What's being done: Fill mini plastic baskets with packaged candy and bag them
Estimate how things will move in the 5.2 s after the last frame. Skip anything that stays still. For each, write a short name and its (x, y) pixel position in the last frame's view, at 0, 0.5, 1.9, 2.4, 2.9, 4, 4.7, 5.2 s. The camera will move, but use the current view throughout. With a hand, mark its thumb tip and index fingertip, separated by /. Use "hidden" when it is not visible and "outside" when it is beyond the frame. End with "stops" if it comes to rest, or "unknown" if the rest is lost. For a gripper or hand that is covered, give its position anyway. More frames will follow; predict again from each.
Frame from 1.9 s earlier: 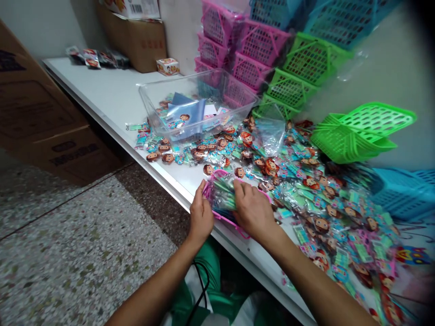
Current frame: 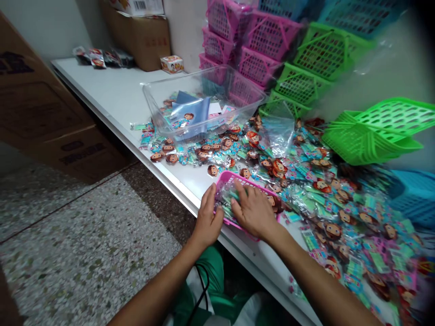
bundle of cartoon candy packets: (235, 200) (237, 201) (246, 209) (244, 208) (245, 207) (258, 211) (261, 213) (273, 219)
left hand: (219, 206)/(216, 184) (220, 206)/(224, 189) (234, 209)/(242, 194) (236, 208)/(240, 195) (233, 205)/(234, 204) (253, 214)/(256, 194) (255, 216)/(258, 194) (265, 224)/(277, 196)
right hand: (231, 199)/(233, 184) (230, 201)/(231, 184) (245, 204)/(238, 187) (240, 215)/(238, 192) (238, 215)/(242, 192) (253, 224)/(255, 193) (289, 206)/(284, 191) (355, 201)/(346, 195)

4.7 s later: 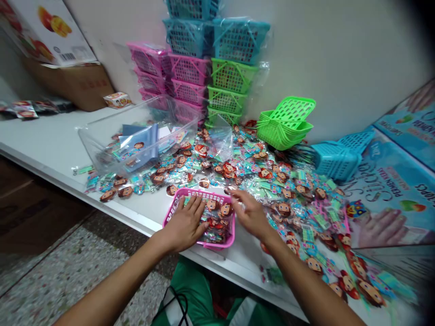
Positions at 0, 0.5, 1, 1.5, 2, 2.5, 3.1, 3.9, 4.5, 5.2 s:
bundle of cartoon candy packets: hidden hidden hidden hidden (260, 308) (242, 299) (243, 318) (243, 320) (246, 317) (247, 309)
left hand: (208, 225)/(209, 202) (212, 229)/(214, 201) (244, 275)/(258, 254) (272, 291)/(282, 277) (273, 290)/(271, 275) (248, 268)/(246, 266) (248, 277)/(247, 272) (250, 288)/(251, 272) (241, 270)/(247, 277) (247, 287)/(249, 261)
right hand: (233, 205)/(228, 193) (283, 182)/(278, 179) (305, 193)/(302, 198) (330, 190)/(327, 195) (273, 264)/(273, 276) (290, 234)/(285, 230) (256, 245)/(246, 237) (253, 238)/(254, 229) (265, 312)/(246, 305) (261, 221)/(265, 212)

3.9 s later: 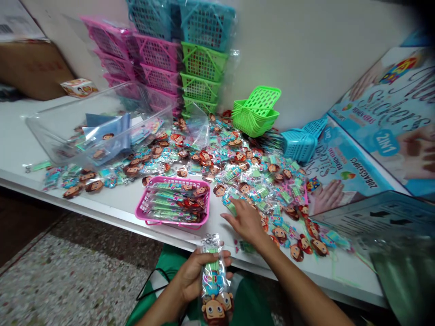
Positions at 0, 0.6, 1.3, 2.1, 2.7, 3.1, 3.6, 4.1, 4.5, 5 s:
bundle of cartoon candy packets: (215, 282) (215, 277) (218, 272) (220, 269) (223, 268) (222, 268) (213, 270) (219, 265) (218, 271) (218, 276)
left hand: (221, 255)/(224, 243) (213, 241)/(219, 247) (218, 255)/(222, 234) (217, 251)/(224, 238) (222, 245)/(225, 237) (230, 260)/(230, 246) (219, 250)/(224, 249) (221, 242)/(224, 243) (221, 244)/(227, 249) (221, 246)/(228, 249)
right hand: (226, 214)/(228, 207) (231, 269)/(214, 267) (235, 200)/(239, 193) (231, 234)/(232, 236) (238, 237)/(240, 238) (231, 238)/(234, 239) (238, 199)/(236, 197) (241, 221)/(234, 212) (242, 231)/(236, 228) (250, 206)/(248, 195)

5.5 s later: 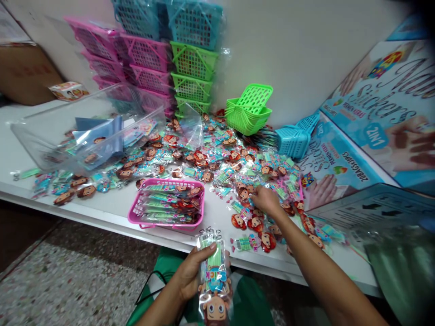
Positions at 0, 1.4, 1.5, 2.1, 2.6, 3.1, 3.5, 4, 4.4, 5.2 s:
bundle of cartoon candy packets: (214, 279) (212, 278) (213, 277) (211, 281) (210, 273) (215, 278) (215, 278) (215, 281) (215, 283) (218, 294)
left hand: (217, 246)/(223, 250) (215, 249)/(218, 247) (214, 246)/(217, 244) (210, 252)/(218, 250) (206, 253)/(215, 241) (212, 257)/(222, 241) (211, 258)/(220, 246) (211, 260)/(218, 245) (210, 260)/(217, 241) (216, 265)/(215, 243)
right hand: (254, 194)/(256, 193) (240, 213)/(242, 213) (238, 221)/(237, 219) (228, 207)/(224, 203) (232, 220)/(228, 210) (252, 211)/(255, 202) (255, 211)/(254, 211) (252, 210)/(252, 203) (245, 215)/(244, 216) (226, 256)/(233, 238)

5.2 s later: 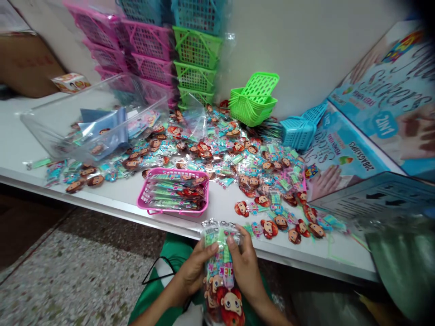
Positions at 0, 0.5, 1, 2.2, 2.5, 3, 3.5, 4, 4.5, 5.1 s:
bundle of cartoon candy packets: (223, 273) (221, 274) (223, 278) (161, 191) (159, 189) (162, 189) stops
left hand: (221, 246)/(220, 229) (225, 246)/(229, 237) (227, 246)/(226, 233) (131, 190)/(134, 176) (153, 191)/(139, 177) (158, 204)/(143, 183) (160, 202)/(136, 184) (154, 202)/(139, 184) (148, 203)/(140, 185) (151, 199)/(149, 184)
right hand: (230, 240)/(237, 224) (230, 230)/(226, 225) unknown

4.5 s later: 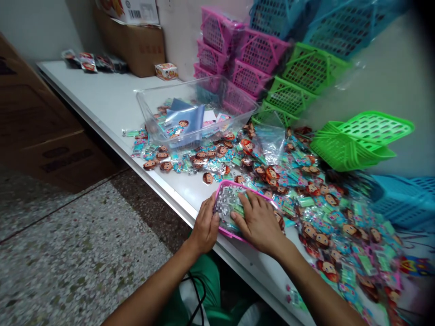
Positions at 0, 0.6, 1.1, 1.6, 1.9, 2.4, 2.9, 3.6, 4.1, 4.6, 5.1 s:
bundle of cartoon candy packets: (236, 210) (238, 210) (248, 215) (250, 219) stops
left hand: (217, 216)/(217, 194) (223, 214)/(225, 198) (247, 224)/(251, 202) (249, 229)/(255, 207) (253, 237)/(257, 206) (248, 233)/(254, 207) (247, 232)/(255, 207) (250, 229)/(255, 208) (249, 230)/(255, 209) (248, 230)/(255, 209) (248, 230)/(259, 211)
right hand: (233, 213)/(238, 194) (236, 206)/(233, 192) (253, 204)/(252, 181) (258, 240)/(252, 200) (253, 236)/(250, 200) (272, 249)/(256, 202) (272, 244)/(263, 205) (294, 225)/(287, 221) (260, 231)/(260, 230) (269, 237)/(266, 236) (269, 225)/(266, 223)

